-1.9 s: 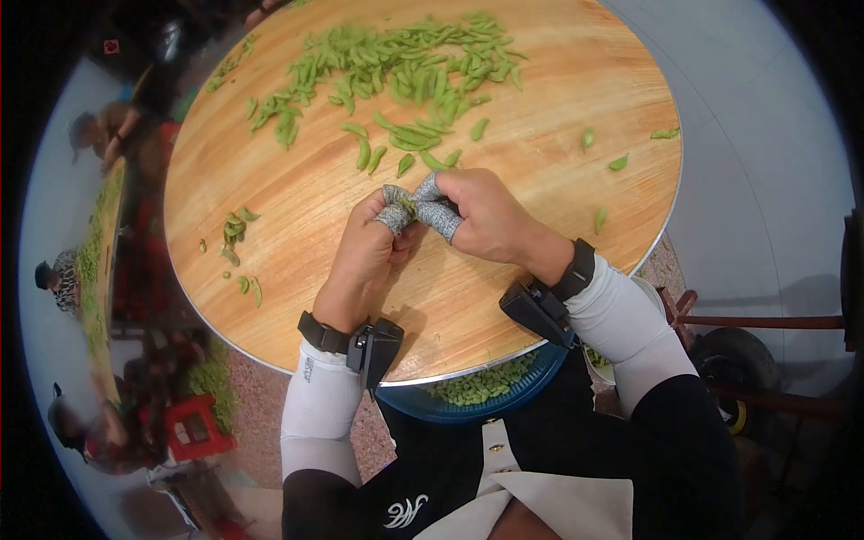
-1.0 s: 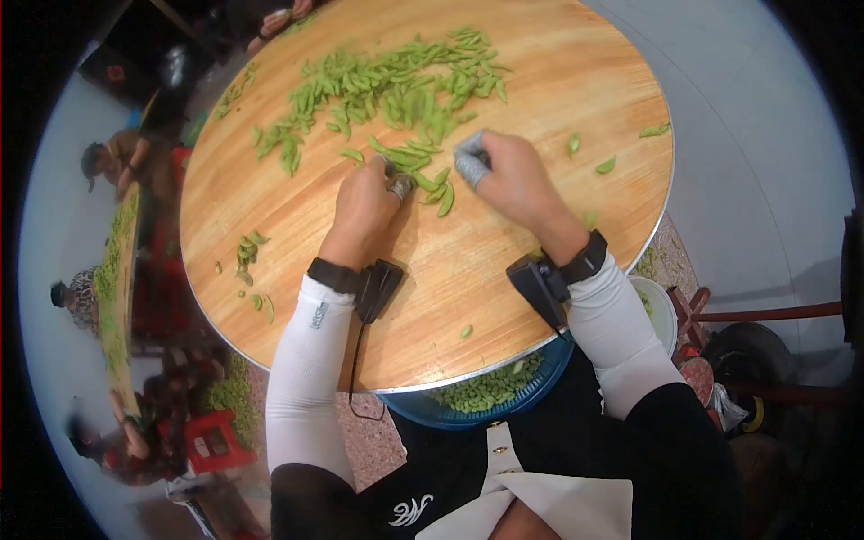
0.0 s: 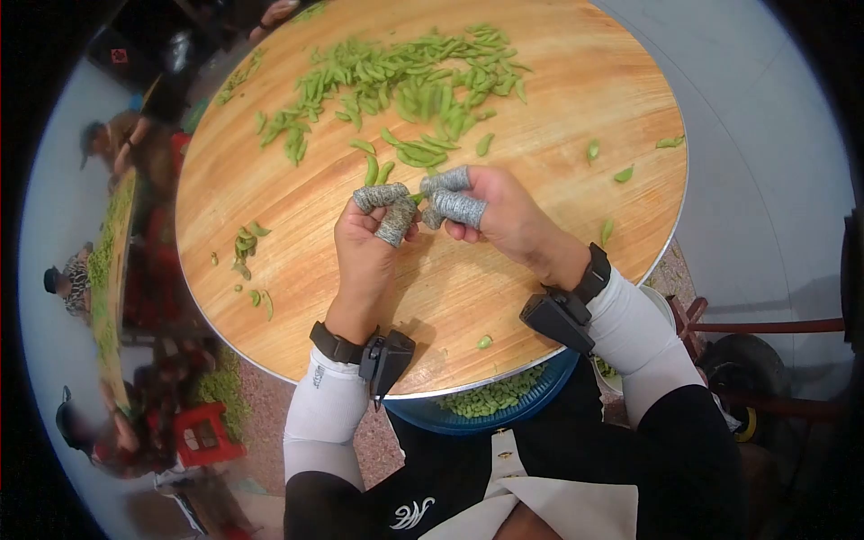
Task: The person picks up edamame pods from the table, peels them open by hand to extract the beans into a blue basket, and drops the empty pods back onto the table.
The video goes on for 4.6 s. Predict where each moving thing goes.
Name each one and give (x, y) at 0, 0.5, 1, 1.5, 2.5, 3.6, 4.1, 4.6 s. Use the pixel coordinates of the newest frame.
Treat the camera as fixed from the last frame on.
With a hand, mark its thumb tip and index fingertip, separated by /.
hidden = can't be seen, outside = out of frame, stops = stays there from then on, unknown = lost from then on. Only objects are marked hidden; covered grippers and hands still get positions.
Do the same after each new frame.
green edamame pod: (416, 200) (419, 203) (421, 209) (420, 219) (426, 219) (422, 203) (424, 210) (422, 226)
left hand: (407, 206)/(398, 193) (413, 217)/(403, 200) (415, 212)/(415, 199) (405, 211)/(413, 212) (416, 214)/(413, 214) (419, 220)/(411, 203) (421, 215)/(423, 214) (410, 208)/(416, 235)
right hand: (440, 199)/(431, 196) (431, 208)/(422, 203) (434, 211)/(430, 209) (435, 224)/(435, 220) (433, 214)/(430, 222) (443, 200)/(439, 208) (434, 216)/(430, 214) (434, 231)/(432, 220)

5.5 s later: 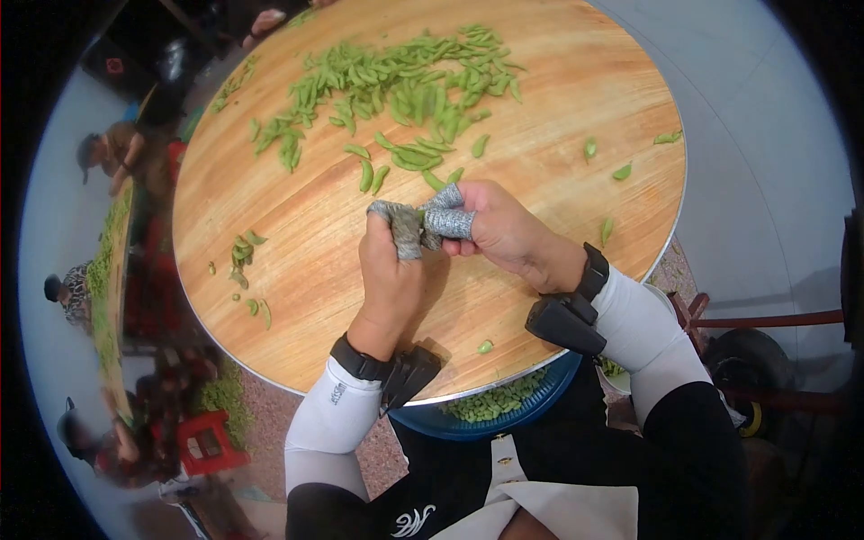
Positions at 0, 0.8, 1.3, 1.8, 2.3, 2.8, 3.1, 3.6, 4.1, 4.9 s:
green edamame pod: (423, 211) (417, 217) (419, 225) (417, 219) (527, 107) hidden hidden hidden hidden hidden
green edamame pod: (433, 180) (433, 180) (433, 180) (433, 180) (433, 180) (435, 178) (413, 178) (421, 203) (427, 207) (424, 212)
left hand: (411, 216)/(408, 215) (419, 214)/(411, 206) (416, 216)/(413, 208) (410, 219)/(411, 204) (462, 325)/(480, 306) (426, 195)/(428, 178) (415, 194)/(411, 185) (409, 224)/(408, 202) (419, 225)/(415, 207) (411, 214)/(415, 217)
right hand: (429, 217)/(424, 222) (438, 218)/(439, 224) (437, 228)/(435, 226) (434, 227)/(434, 224) (542, 111)/(531, 112) (522, 123)/(513, 125) (461, 157)/(457, 161) (439, 201)/(436, 211) stops

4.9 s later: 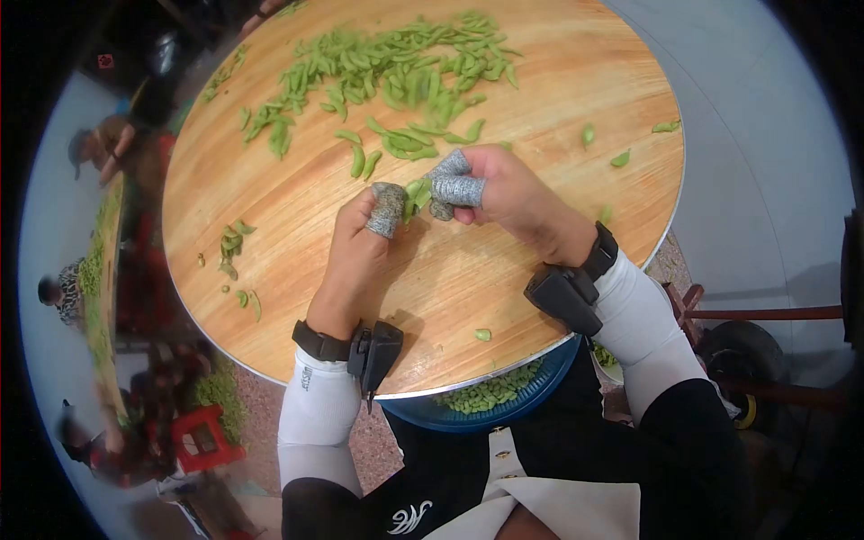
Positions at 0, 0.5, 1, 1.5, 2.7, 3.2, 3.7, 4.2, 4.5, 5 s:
left hand: (403, 199)/(408, 201) (423, 210)/(420, 208) (387, 189)/(386, 179) (413, 213)/(415, 208) (396, 198)/(413, 218) (417, 216)/(412, 208) (402, 201)/(412, 208) (421, 219)/(409, 197) (420, 220)/(411, 198) (406, 209)/(410, 207)
right hand: (439, 189)/(435, 193) (432, 210)/(428, 209) (429, 183)/(417, 183) (428, 192)/(424, 197) (427, 206)/(424, 206) (432, 208)/(428, 211) (435, 200)/(431, 202) (433, 198)/(430, 203) (435, 201)/(431, 204) (426, 206)/(422, 201)

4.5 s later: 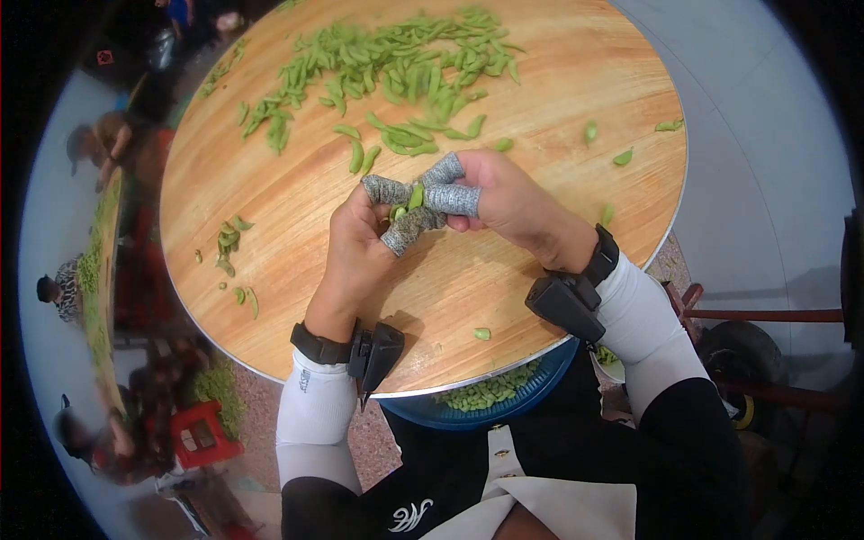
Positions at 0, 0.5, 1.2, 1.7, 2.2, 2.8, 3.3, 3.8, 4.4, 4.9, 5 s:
green edamame pod: hidden hidden hidden hidden (448, 178) (395, 167) (411, 184) stops
left hand: (420, 218)/(411, 195) (405, 206)/(409, 204) (412, 207)/(416, 201) (402, 212)/(406, 193) (434, 191)/(431, 174) (385, 186)/(391, 180) (401, 201)/(405, 197) (434, 217)/(410, 188) (394, 187)/(409, 210) (410, 205)/(408, 194) (407, 199)/(413, 199)
right hand: (435, 199)/(431, 201) (426, 203)/(422, 198) (431, 211)/(430, 204) (442, 173)/(435, 169) (544, 92)/(533, 88) (435, 181)/(433, 185) (425, 189)/(418, 189) (434, 190)/(433, 193) (427, 191)/(423, 192) stops

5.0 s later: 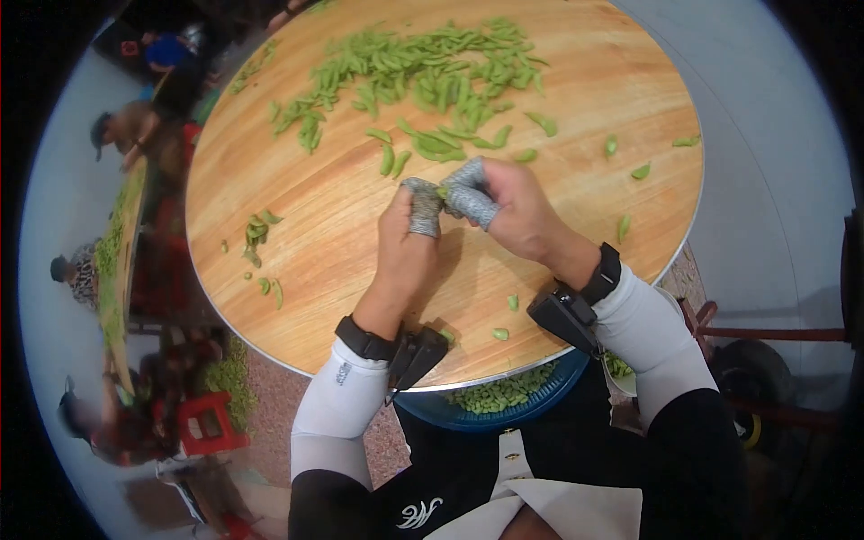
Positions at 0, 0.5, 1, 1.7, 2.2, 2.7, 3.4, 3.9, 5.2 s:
green edamame pod: (441, 192) (442, 192) (445, 198) (446, 203) (426, 190) (429, 191) (489, 231) (526, 258) (526, 258)
left hand: (437, 201)/(442, 201) (421, 188)/(433, 201) (444, 205)/(436, 193) (421, 199)/(427, 197) (422, 195)/(421, 180) (424, 201)/(428, 189) (437, 213)/(435, 195) (438, 210)/(435, 187) (441, 216)/(438, 198)
right hand: (456, 195)/(453, 194) (458, 192)/(457, 196) (461, 205)/(460, 207) (464, 190)/(459, 198) (460, 200)/(449, 197) (462, 205)/(455, 206) (469, 180)/(467, 182) (482, 159)/(475, 153) (467, 194)/(469, 182)

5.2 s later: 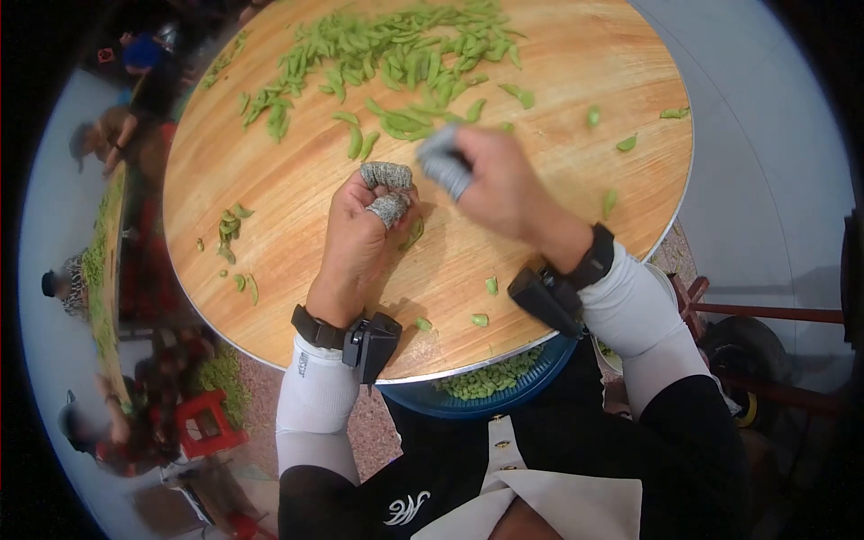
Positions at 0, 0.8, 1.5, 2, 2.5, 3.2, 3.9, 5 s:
green edamame pod: hidden hidden (468, 182) (401, 174) (412, 176) (418, 171) (413, 171) (411, 163)
left hand: (407, 198)/(403, 179) (375, 187)/(377, 168) (443, 174)/(440, 171) (392, 177)/(393, 172) (400, 185)/(401, 177) (411, 197)/(406, 189) (414, 194)/(418, 195) (414, 184)/(411, 184)
right hand: (432, 172)/(435, 159) (432, 175)/(417, 162) (502, 80)/(489, 86) (439, 159)/(431, 164) (429, 175)/(425, 183) (433, 167)/(433, 174) (430, 164)/(427, 171) (427, 161)/(426, 169)

